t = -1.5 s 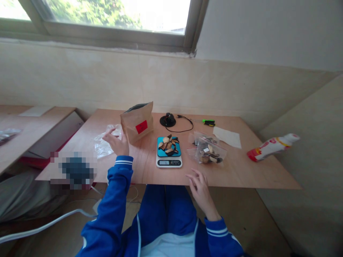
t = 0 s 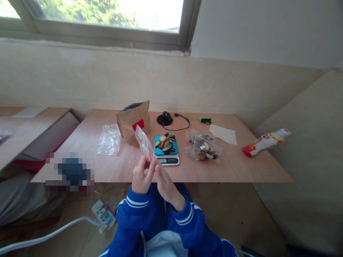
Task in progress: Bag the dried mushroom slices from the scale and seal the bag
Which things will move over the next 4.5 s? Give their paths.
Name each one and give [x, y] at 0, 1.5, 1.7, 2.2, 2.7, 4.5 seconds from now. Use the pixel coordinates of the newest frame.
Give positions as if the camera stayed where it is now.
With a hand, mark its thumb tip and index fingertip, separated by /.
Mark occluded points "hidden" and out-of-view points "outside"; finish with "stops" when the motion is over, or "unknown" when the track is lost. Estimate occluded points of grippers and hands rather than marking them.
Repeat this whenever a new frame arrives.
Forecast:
clear zip bag with red seal: [144, 143] [141, 148] [142, 147] [147, 141] [151, 138] [142, 148]
bunch of dried mushroom slices: [166, 143] [165, 143] [165, 143] [170, 133] [161, 130] [143, 149]
left hand: [154, 162]/[151, 168] [138, 152]/[139, 160] [139, 151]/[140, 160] [146, 144]/[146, 153] [152, 137]/[156, 144] [130, 145]/[133, 145]
right hand: [157, 166]/[147, 155] [161, 147]/[162, 141] [162, 143]/[162, 142] [174, 123]/[168, 124] [167, 116]/[160, 120] [159, 143]/[161, 142]

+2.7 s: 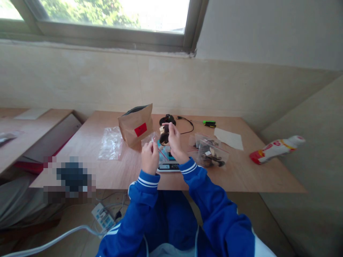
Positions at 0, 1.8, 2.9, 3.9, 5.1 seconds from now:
clear zip bag with red seal: [154, 143] [144, 154] [153, 150] [165, 162] [164, 166]
bunch of dried mushroom slices: [165, 136] [145, 155] [154, 151] [165, 167] [166, 173]
left hand: [155, 142]/[159, 150] [131, 151]/[135, 150] [141, 148]/[145, 146] [149, 153]/[150, 148] [144, 158]/[144, 162]
right hand: [171, 121]/[163, 125] [161, 148]/[164, 146] [150, 143]/[150, 141] [178, 161]/[171, 156] [179, 166]/[179, 164]

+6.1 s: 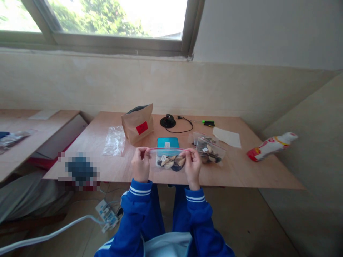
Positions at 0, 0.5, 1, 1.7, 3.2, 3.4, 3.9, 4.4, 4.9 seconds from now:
clear zip bag with red seal: [168, 159] [173, 158] [171, 159] [166, 161] [172, 162] [173, 164] [172, 166] [170, 165] [171, 168]
bunch of dried mushroom slices: [170, 162] [174, 161] [172, 162] [168, 164] [172, 164] [174, 166] [172, 169] [170, 170] [171, 174]
left hand: [148, 149]/[148, 152] [155, 153]/[155, 153] [150, 155]/[150, 156] [148, 153]/[147, 154] [165, 157]/[165, 156] [167, 158]/[167, 157] [168, 158]/[169, 157] [165, 156]/[165, 157] [168, 158]/[168, 161]
right hand: [187, 150]/[185, 152] [195, 149]/[189, 151] [192, 152]/[187, 153] [183, 155]/[182, 155] [182, 156]/[180, 157] [183, 156]/[181, 158] [175, 159]/[175, 161] stops

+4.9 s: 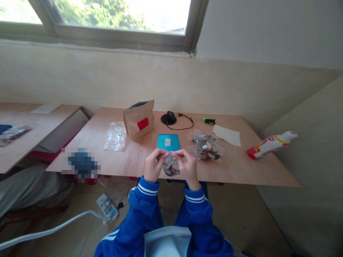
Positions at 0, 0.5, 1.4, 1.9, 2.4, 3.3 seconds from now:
clear zip bag with red seal: [171, 163] [171, 165] [169, 151] [175, 151] [211, 144] [202, 141]
bunch of dried mushroom slices: [171, 168] [171, 170] [170, 154] [177, 154] [213, 149] [202, 144]
left hand: [168, 154]/[168, 156] [168, 154]/[168, 157] [156, 141]/[160, 147] [160, 140]/[164, 143] [161, 147]/[165, 150] [139, 134]/[144, 137]
right hand: [176, 154]/[174, 157] [174, 154]/[172, 155] [179, 144]/[177, 148] [192, 142]/[192, 144] [230, 132]/[228, 135] [206, 138]/[206, 139]

